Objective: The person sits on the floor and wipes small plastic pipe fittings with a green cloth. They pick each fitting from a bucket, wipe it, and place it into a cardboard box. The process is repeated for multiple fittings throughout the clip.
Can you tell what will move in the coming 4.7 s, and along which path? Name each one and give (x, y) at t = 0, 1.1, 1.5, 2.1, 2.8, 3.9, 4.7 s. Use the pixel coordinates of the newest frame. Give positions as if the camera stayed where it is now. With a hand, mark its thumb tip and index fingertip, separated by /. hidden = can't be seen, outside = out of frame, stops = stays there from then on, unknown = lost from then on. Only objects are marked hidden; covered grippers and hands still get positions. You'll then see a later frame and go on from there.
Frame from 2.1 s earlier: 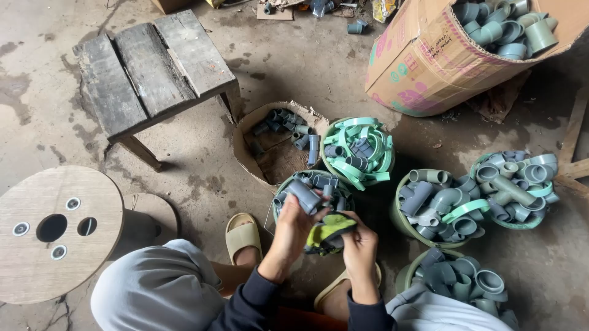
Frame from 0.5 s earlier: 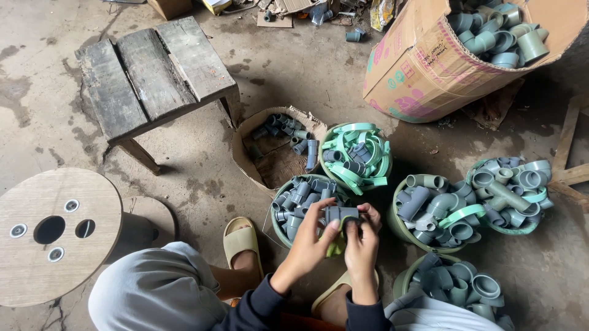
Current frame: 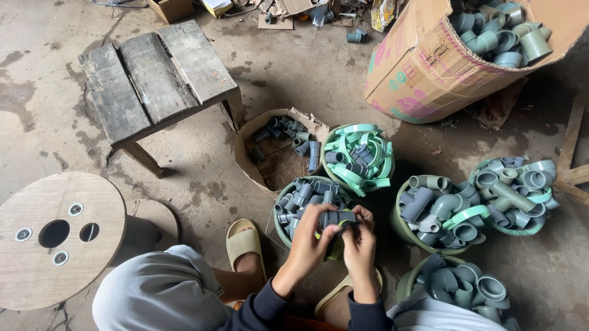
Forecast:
green and black cloth: (337, 239) (346, 240) (324, 242) (355, 229) (323, 236) (321, 220) (307, 230)
blue-gray pipe fitting: (337, 219) (350, 223) (334, 218) (338, 218) (296, 208) (306, 221) (300, 230)
left hand: (339, 225)/(337, 211) (347, 236)/(354, 212) (322, 213)/(326, 216) (336, 227)/(336, 209) (298, 203)/(296, 201) (292, 213)/(311, 211) (292, 218)/(303, 190)
right hand: (345, 224)/(344, 220) (369, 223)/(367, 216) (337, 228)/(341, 221) (382, 220)/(368, 204) (313, 232)/(305, 222) (318, 233)/(319, 249) (310, 239)/(304, 240)

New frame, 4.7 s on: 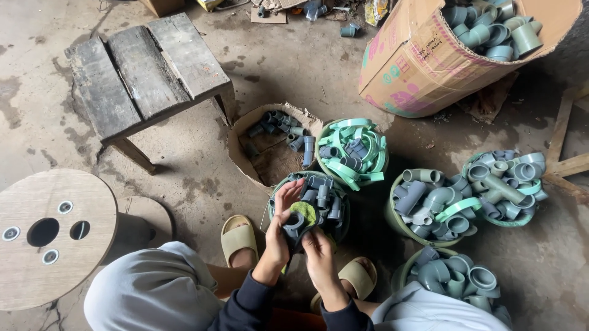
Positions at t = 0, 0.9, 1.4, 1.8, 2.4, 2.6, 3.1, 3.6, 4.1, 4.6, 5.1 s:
green and black cloth: (302, 223) (302, 226) (306, 229) (319, 240) (334, 227) (332, 230) (355, 230) (366, 223) (358, 221) (360, 221) (331, 231)
blue-gray pipe fitting: (294, 223) (298, 216) (299, 210) (320, 206) (317, 198) (317, 208) (320, 212) (320, 212) (320, 212) (320, 212) hidden
gray-green pipe fitting: (250, 148) (250, 148) (250, 148) (250, 148) (250, 148) (250, 148) (250, 148) (255, 150) (249, 150) (313, 155) (327, 203)
left hand: (286, 211)/(297, 184) (288, 209)/(291, 192) (290, 211)/(300, 198) (319, 211)/(321, 191) (320, 202)/(303, 193) (326, 217)/(319, 201) (289, 191)/(290, 182) (262, 152)/(257, 146) (266, 156)/(250, 144) (304, 151)/(312, 145) (329, 208)/(327, 191)
right hand: (305, 233)/(299, 233) (302, 231)/(299, 216) (308, 226)/(302, 222) (334, 214)/(334, 209) (346, 201)/(347, 199) (339, 203)/(340, 201) (386, 216)/(385, 211) (374, 229)/(376, 212) (347, 210)/(362, 201) (382, 216)/(383, 218) (337, 206)/(339, 203)

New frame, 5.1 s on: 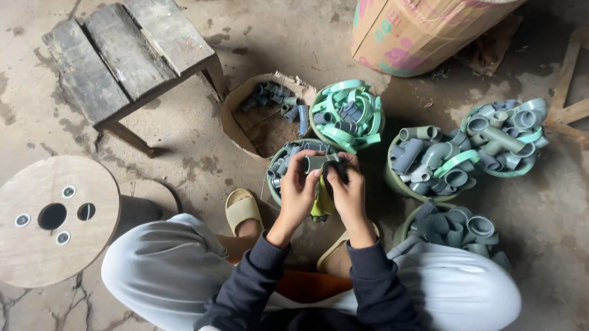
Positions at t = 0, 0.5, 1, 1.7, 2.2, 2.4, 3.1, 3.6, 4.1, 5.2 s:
green and black cloth: (325, 191) (319, 197) (326, 193) (330, 194) (308, 202) (326, 197) (320, 199) (316, 198) (333, 194) (306, 186)
gray-green pipe fitting: (319, 165) (318, 181) (318, 183) (320, 180) (317, 177) (325, 178) (319, 177) (315, 178) (329, 182) (302, 185)
left hand: (320, 168)/(316, 151) (303, 167)/(314, 172) (321, 186)/(318, 172) (328, 183)/(323, 174) (307, 175)/(308, 174) (329, 187)/(331, 175) (318, 178)/(315, 167) (300, 171)/(310, 167) (324, 190)/(335, 179) (278, 172)/(286, 157)
right hand: (329, 166)/(331, 163) (312, 187)/(325, 185) (332, 175)/(331, 175) (341, 173)/(336, 168) (316, 180)/(324, 184) (340, 169)/(331, 174) (325, 176)/(327, 172) (314, 185)/(323, 185) (351, 170)/(335, 167) (303, 192)/(311, 170)

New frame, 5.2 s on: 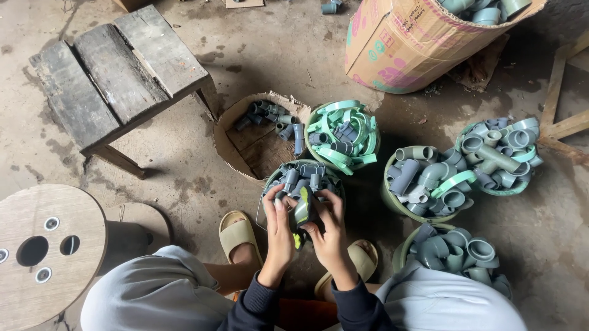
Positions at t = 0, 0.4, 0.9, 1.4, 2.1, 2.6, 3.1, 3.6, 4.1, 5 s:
green and black cloth: (305, 216) (307, 227) (311, 230) (312, 232) (310, 229) (332, 223) (318, 230) (313, 230) (319, 238) (300, 222)
gray-green pipe fitting: (300, 213) (305, 212) (320, 205) (328, 208) (320, 209) (331, 216) (323, 208) (322, 203) (332, 214) (300, 219)
left hand: (275, 202)/(283, 185) (283, 206)/(282, 188) (297, 202)/(303, 200) (315, 218)/(313, 192) (302, 207)/(305, 197) (326, 225)/(328, 208) (312, 214)/(309, 197) (308, 212)/(303, 187) (318, 225)/(322, 204) (282, 205)/(299, 202)
right hand: (301, 222)/(309, 198) (296, 221)/(305, 226) (312, 215)/(321, 213) (325, 210)/(326, 208) (307, 216)/(323, 213) (352, 202)/(339, 206) (315, 214)/(325, 215) (318, 213)/(323, 208) (336, 216)/(331, 210) (299, 239)/(295, 216)

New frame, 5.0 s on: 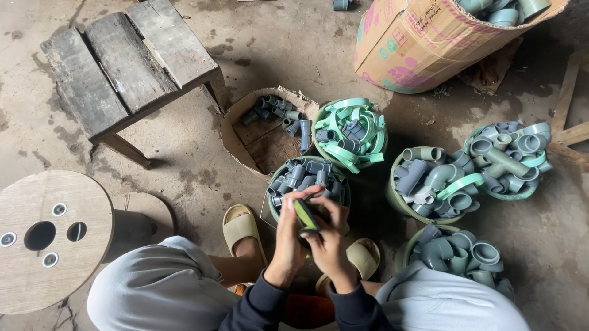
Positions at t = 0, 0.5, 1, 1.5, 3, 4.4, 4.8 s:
green and black cloth: (307, 218) (311, 222) (315, 222) (340, 208) (360, 220) (329, 222) (350, 214)
gray-green pipe fitting: (306, 215) (291, 211) (315, 205) (323, 185) (347, 120) stops
blue-gray pipe fitting: (294, 128) (294, 128) (294, 128) (294, 128) (293, 123) (335, 200) (348, 213)
left hand: (290, 201)/(307, 198) (268, 205)/(285, 191) (295, 197)/(300, 183) (314, 195)/(307, 177) (297, 137)/(285, 129) (321, 192)/(320, 182) (349, 217)/(349, 196)
right hand: (307, 236)/(303, 213) (304, 227)/(301, 212) (331, 213)/(333, 214) (352, 195)/(344, 194) (337, 223)/(350, 231) (339, 203)/(344, 197) (364, 199)/(355, 190)

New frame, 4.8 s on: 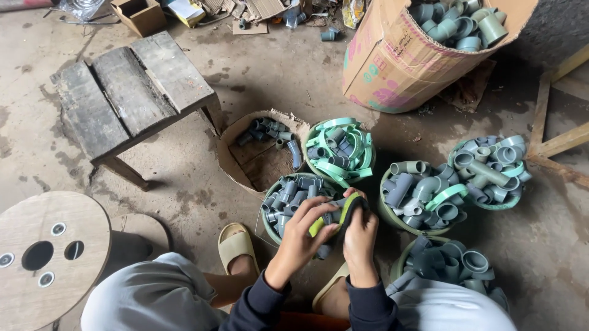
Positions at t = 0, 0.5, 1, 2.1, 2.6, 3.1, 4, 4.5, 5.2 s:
green and black cloth: (337, 221) (318, 231) (331, 225) (328, 228) (333, 234) (340, 230) (313, 228) (315, 232) (323, 230)
blue-gray pipe fitting: (331, 214) (321, 211) (331, 204) (329, 211) (336, 207) (333, 220) (308, 217) (313, 214) (317, 213)
left hand: (335, 222)/(334, 201) (310, 204)/(312, 195) (327, 218)/(323, 189) (318, 216)/(315, 191) (319, 217)/(319, 190) (330, 230)/(335, 212) (295, 208)/(302, 189) (293, 203)/(307, 212) (307, 208)/(314, 210)
right hand: (350, 207)/(341, 198) (325, 216)/(328, 221) (342, 212)/(339, 211) (333, 214)/(337, 217) (348, 211)/(347, 220) (348, 210)/(343, 218) (311, 226)/(316, 222) (321, 221)/(321, 225) (335, 222)/(331, 213)

